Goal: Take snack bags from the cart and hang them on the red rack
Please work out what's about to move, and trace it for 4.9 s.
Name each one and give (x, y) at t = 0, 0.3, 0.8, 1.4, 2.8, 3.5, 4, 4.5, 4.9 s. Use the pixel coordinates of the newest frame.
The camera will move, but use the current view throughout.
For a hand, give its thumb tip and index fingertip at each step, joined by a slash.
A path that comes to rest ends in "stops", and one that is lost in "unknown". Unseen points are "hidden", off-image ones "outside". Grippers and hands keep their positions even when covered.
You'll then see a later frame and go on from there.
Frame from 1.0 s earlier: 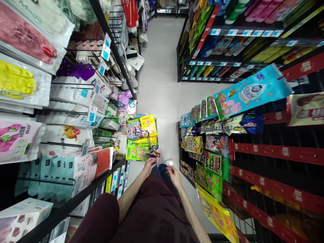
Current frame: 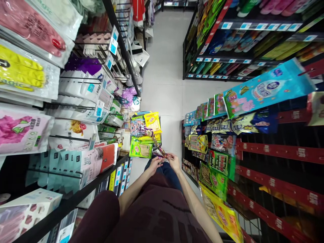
purple and gold snack strip: (158, 150) (159, 151) (166, 152) (179, 154) (168, 124) (143, 122) (181, 142) (206, 173) (204, 192)
small red plastic hook: hidden hidden hidden hidden (200, 162) hidden hidden hidden (253, 223)
left hand: (163, 158)/(163, 158) (163, 158)/(163, 158) (170, 158)/(171, 157) (175, 158)/(169, 151) (169, 132)/(166, 125) (151, 140)/(149, 124) (192, 170)/(189, 151) (201, 196)/(203, 173) (197, 216)/(206, 183)
right hand: (167, 155)/(166, 154) (168, 157)/(165, 155) (178, 159)/(174, 155) (198, 165)/(193, 161) (205, 166)/(200, 158) (168, 163)/(175, 147) (171, 165)/(173, 155) outside/(303, 199) outside/(271, 228)

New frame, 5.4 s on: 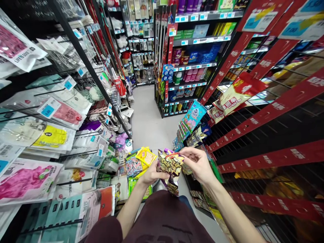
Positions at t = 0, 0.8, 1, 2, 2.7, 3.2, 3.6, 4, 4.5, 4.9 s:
purple and gold snack strip: (171, 167) (163, 168) (163, 170) (155, 162) (159, 158) (152, 158) (153, 157) (150, 164) (157, 167) (164, 168)
small red plastic hook: (174, 155) (169, 158) (169, 158) (157, 145) (154, 139) (151, 137) (155, 140) (153, 151) (151, 148) (163, 153)
left hand: (170, 177)/(174, 162) (164, 172)/(165, 166) (163, 174)/(162, 162) (156, 163)/(151, 155) (155, 157)/(152, 151) (150, 156)/(143, 146) (149, 159)/(151, 152) (146, 156)/(138, 161) (146, 156)/(145, 150) (159, 160)/(158, 156)
right hand: (180, 158)/(179, 154) (177, 160)/(176, 157) (176, 160)/(175, 156) (163, 171)/(158, 163) (170, 158)/(167, 155) (165, 162)/(160, 158) (164, 160)/(159, 157) (159, 163)/(154, 161) (170, 157)/(167, 155) (176, 156)/(171, 153)

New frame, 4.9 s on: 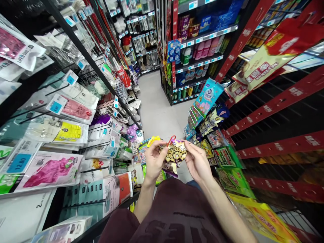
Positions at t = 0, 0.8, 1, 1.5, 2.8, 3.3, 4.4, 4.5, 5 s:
purple and gold snack strip: (174, 155) (174, 163) (175, 165) (178, 165) (175, 162) (176, 163) (210, 191) (207, 189) (193, 182)
small red plastic hook: (172, 140) (178, 146) (178, 146) (183, 147) (178, 147) (178, 152) (234, 189) (230, 187) (205, 182)
left hand: (167, 147)/(166, 144) (175, 156)/(177, 150) (175, 156)/(177, 150) (179, 156)/(184, 150) (175, 156)/(177, 150) (174, 157)/(174, 150) (198, 205)/(211, 185) (197, 205)/(211, 183) (199, 181)/(202, 183)
right hand: (186, 142)/(180, 140) (185, 149)/(183, 144) (185, 152)/(183, 147) (189, 151)/(187, 145) (183, 154)/(179, 149) (182, 158)/(179, 155) (227, 191)/(231, 191) (222, 189)/(225, 189) (203, 187)/(204, 187)

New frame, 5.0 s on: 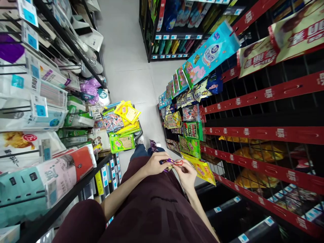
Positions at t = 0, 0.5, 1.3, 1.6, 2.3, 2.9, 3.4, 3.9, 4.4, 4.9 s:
purple and gold snack strip: (166, 163) (159, 164) (157, 163) (154, 162) (153, 161) (154, 160) (156, 160) (159, 156) (160, 154) (159, 153)
small red plastic hook: (178, 163) (171, 167) (167, 167) (166, 167) (166, 164) (167, 161) (167, 157) (170, 154) (170, 151) (169, 150)
green and red snack strip: (192, 130) (192, 130) (194, 129) (191, 131) (207, 136) (208, 136) (209, 136) (208, 135) (205, 135) (204, 134)
left hand: (173, 163)/(175, 163) (167, 166)/(169, 167) (163, 168)/(166, 167) (162, 168)/(165, 167) (161, 164)/(164, 164) (161, 161)/(165, 161) (161, 157)/(164, 158) (165, 154)/(166, 156) (164, 152)/(165, 153) (162, 150)/(164, 152)
right hand: (175, 167)/(176, 166) (182, 138)/(180, 138) (186, 133)/(185, 134) (188, 138)/(186, 138) (211, 148)/(212, 150) (211, 148)/(213, 149) (213, 148)/(213, 149) (213, 146)/(213, 147) (207, 144)/(207, 145) (206, 143)/(204, 145)

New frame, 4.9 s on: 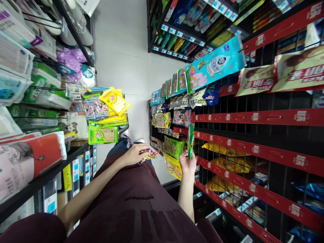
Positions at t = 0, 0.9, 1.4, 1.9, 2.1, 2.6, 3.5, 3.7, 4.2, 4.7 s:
purple and gold snack strip: (146, 155) (147, 151) (155, 135) (169, 135) (170, 136) (169, 131) (171, 130) stops
green and red snack strip: (191, 141) (190, 141) (195, 140) (198, 141) (200, 141) (200, 141) (201, 141) (201, 142) (199, 141) (191, 141)
left hand: (150, 152)/(151, 154) (152, 151)/(153, 152) (168, 143)/(168, 144) (179, 141)/(180, 141) (179, 139)/(180, 139) (178, 138)/(179, 138) (177, 138)/(177, 138) (177, 138)/(177, 137) (175, 135)/(175, 132) (140, 146)/(139, 146)
right hand: (191, 149)/(189, 151) (194, 150)/(191, 150) (196, 151)/(194, 148) (199, 153)/(196, 149) (199, 153)/(198, 150) (201, 153)/(200, 152) (203, 152)/(200, 149) (202, 152)/(200, 149) (201, 152)/(198, 150) (192, 150)/(190, 150)

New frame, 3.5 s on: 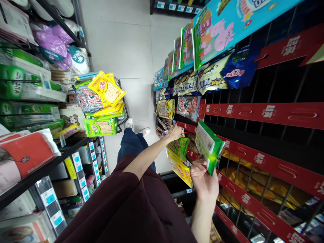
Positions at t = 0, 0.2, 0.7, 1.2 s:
green and red snack strip: (209, 146) (209, 146) (206, 146) (193, 144)
left hand: (180, 133)/(180, 133) (179, 132)/(180, 132) (178, 129)/(178, 126) (136, 141)/(136, 141)
right hand: (208, 163)/(205, 157) (208, 162)/(205, 156) (206, 162)/(203, 158) (193, 157)/(191, 157)

